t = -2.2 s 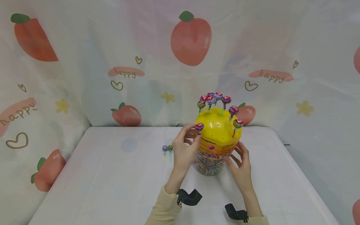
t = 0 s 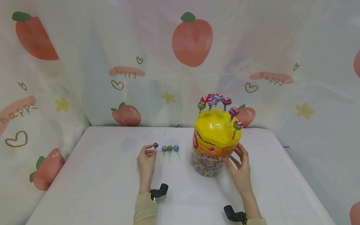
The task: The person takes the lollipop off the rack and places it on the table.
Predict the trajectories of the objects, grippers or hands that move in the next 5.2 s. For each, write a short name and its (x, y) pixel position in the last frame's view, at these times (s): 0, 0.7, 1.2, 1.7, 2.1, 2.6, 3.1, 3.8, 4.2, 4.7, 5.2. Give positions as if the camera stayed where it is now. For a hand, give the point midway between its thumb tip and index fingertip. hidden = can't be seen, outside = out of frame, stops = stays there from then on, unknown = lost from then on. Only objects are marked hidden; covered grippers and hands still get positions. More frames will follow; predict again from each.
left hand: (161, 148) (162, 150) (163, 150) (162, 150) (163, 144) (174, 137) (200, 136) (226, 134) (239, 130) (243, 127) (243, 126)

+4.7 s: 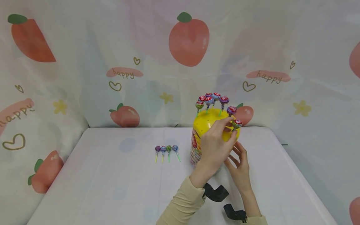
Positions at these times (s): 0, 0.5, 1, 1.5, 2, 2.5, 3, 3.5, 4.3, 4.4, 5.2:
green lollipop with red stick: (237, 124) (238, 124) (238, 121) (226, 126) (213, 133) (198, 137) (184, 137) (173, 139) (154, 143) (153, 144) (151, 147)
left hand: (241, 125) (241, 125) (241, 122) (230, 128) (217, 135) (203, 138) (189, 138) (179, 139) (160, 143) (158, 145) (156, 147)

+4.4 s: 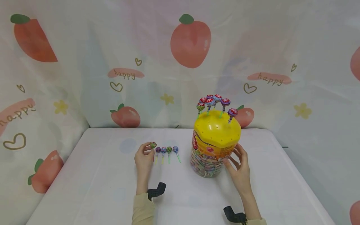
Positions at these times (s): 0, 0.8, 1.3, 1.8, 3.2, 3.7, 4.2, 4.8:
left hand: (159, 146) (157, 148) (157, 149) (157, 149) (175, 137) (187, 126) (198, 115) (205, 111)

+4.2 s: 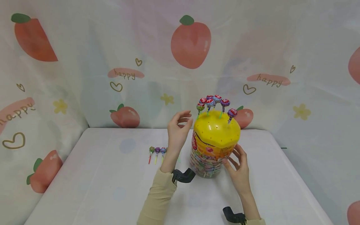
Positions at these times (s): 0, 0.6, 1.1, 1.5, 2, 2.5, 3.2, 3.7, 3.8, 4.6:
green lollipop with green stick: (200, 107) (200, 107) (199, 106) (196, 103) (188, 113) (176, 126) (156, 138) (149, 144) (148, 144) (146, 149)
left hand: (197, 115) (204, 112) (204, 111) (202, 108) (194, 119) (183, 131) (163, 142) (154, 148) (153, 148) (150, 152)

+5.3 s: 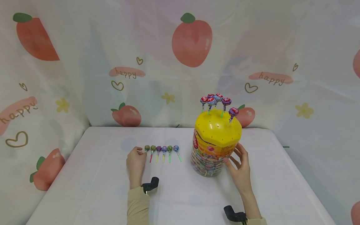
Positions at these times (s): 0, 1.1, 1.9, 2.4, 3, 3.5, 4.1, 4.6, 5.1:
purple lollipop with yellow stick: (233, 112) (233, 112) (233, 112) (233, 112) (233, 112) (234, 110) (227, 115) (208, 128) (198, 140)
left hand: (150, 150) (181, 133) (210, 125) (228, 120) (237, 115) (238, 114) (231, 118) (215, 132) (205, 143)

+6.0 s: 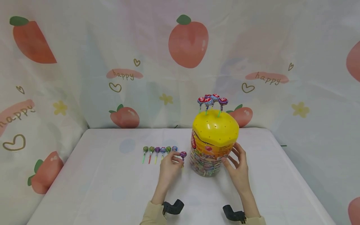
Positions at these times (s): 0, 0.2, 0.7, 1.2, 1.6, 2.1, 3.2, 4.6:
purple lollipop with yellow stick: (183, 154) (179, 158) (177, 163) (177, 165) (175, 165) (176, 165) hidden hidden
left hand: (188, 158) (185, 162) (181, 167) (182, 169) (180, 168) (180, 163) (193, 146) (208, 110)

